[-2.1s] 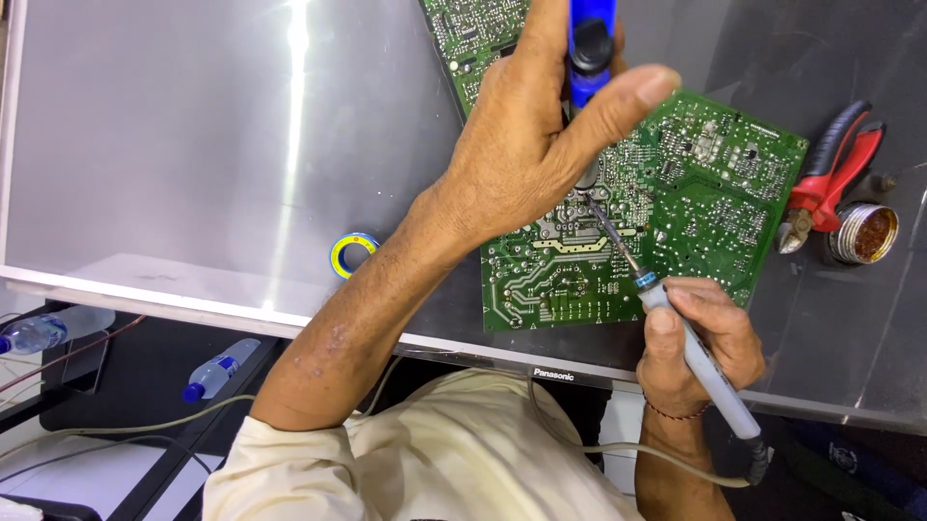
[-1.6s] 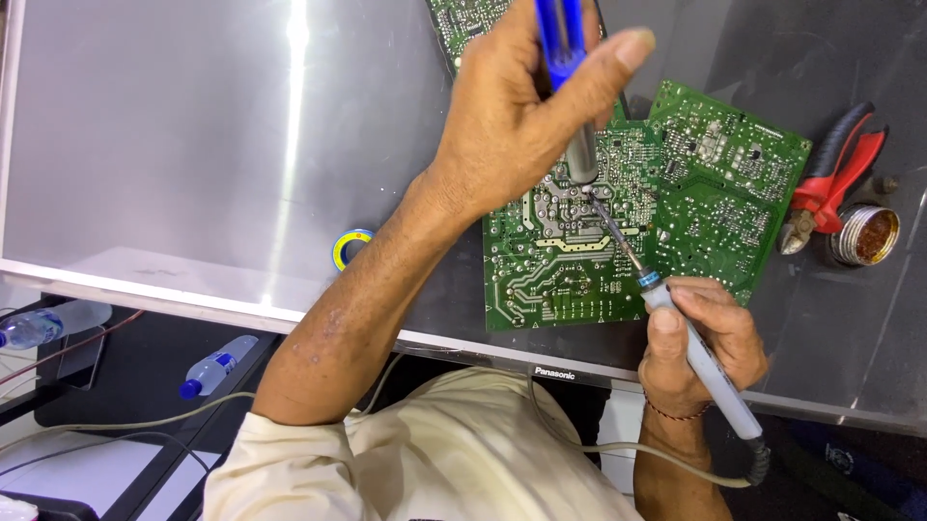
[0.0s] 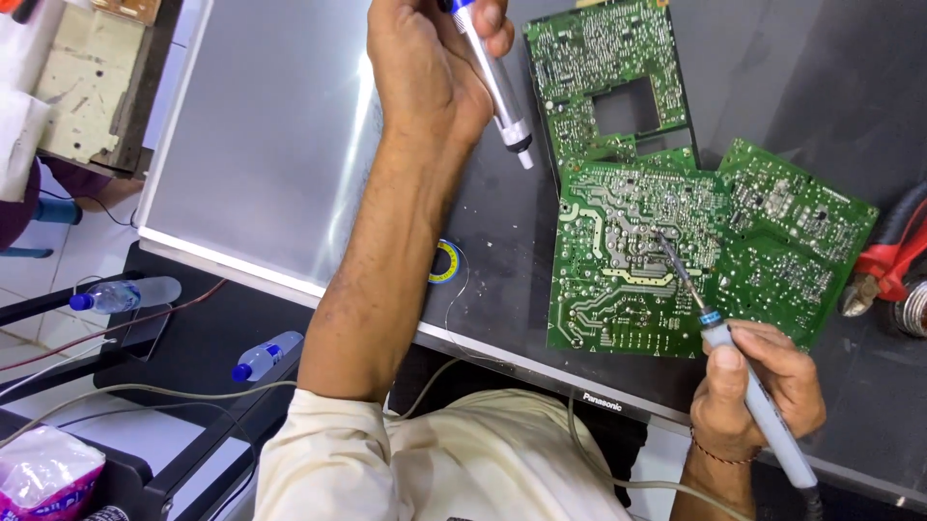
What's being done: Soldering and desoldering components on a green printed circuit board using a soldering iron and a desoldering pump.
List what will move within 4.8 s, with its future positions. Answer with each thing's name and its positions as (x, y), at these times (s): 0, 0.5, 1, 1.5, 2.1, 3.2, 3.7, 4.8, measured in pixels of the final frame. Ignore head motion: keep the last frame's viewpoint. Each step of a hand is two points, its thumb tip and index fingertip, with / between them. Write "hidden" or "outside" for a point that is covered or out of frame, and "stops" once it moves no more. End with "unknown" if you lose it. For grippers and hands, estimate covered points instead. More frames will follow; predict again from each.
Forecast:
blue and silver desoldering pump: (472, 36) (666, 99) (666, 119) stops
left hand: outside (690, 67)/(691, 33) (708, 125)/(696, 48) (702, 132)/(691, 55) (704, 135)/(688, 57) (699, 130)/(693, 66) (701, 132)/(689, 71) (700, 130)/(689, 73)

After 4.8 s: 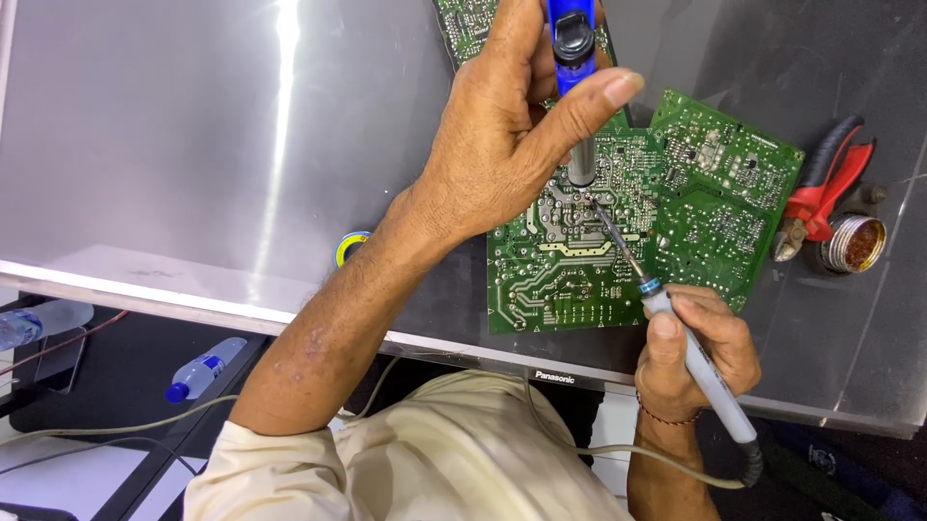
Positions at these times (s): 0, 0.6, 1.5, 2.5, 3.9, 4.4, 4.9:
blue and silver desoldering pump: (577, 77) (575, 80) (577, 83) (581, 81) (573, 88) (551, 94) (560, 101)
left hand: (622, 85)/(605, 15) (620, 86)/(590, 34) (623, 85)/(596, 8) (626, 89)/(597, 51) (629, 95)/(594, 44) (601, 95)/(567, 45) (613, 109)/(581, 63)

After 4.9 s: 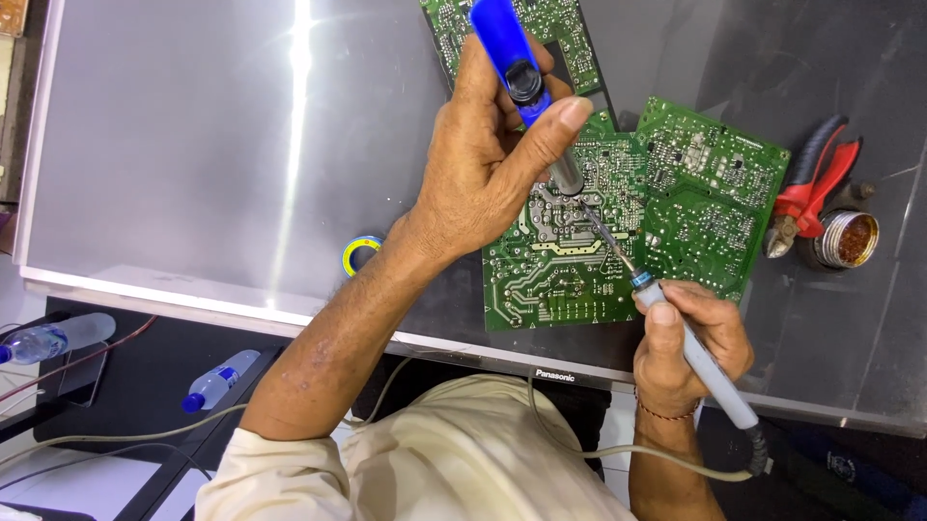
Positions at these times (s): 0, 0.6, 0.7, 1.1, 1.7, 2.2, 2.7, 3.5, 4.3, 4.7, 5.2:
blue and silver desoldering pump: (533, 104) (434, 65) (444, 87) (472, 135) (479, 140) stops
left hand: (578, 108)/(550, 70) (426, 11)/outside (456, 33)/(445, 16) (538, 131)/(483, 102) (535, 140)/(486, 114) stops

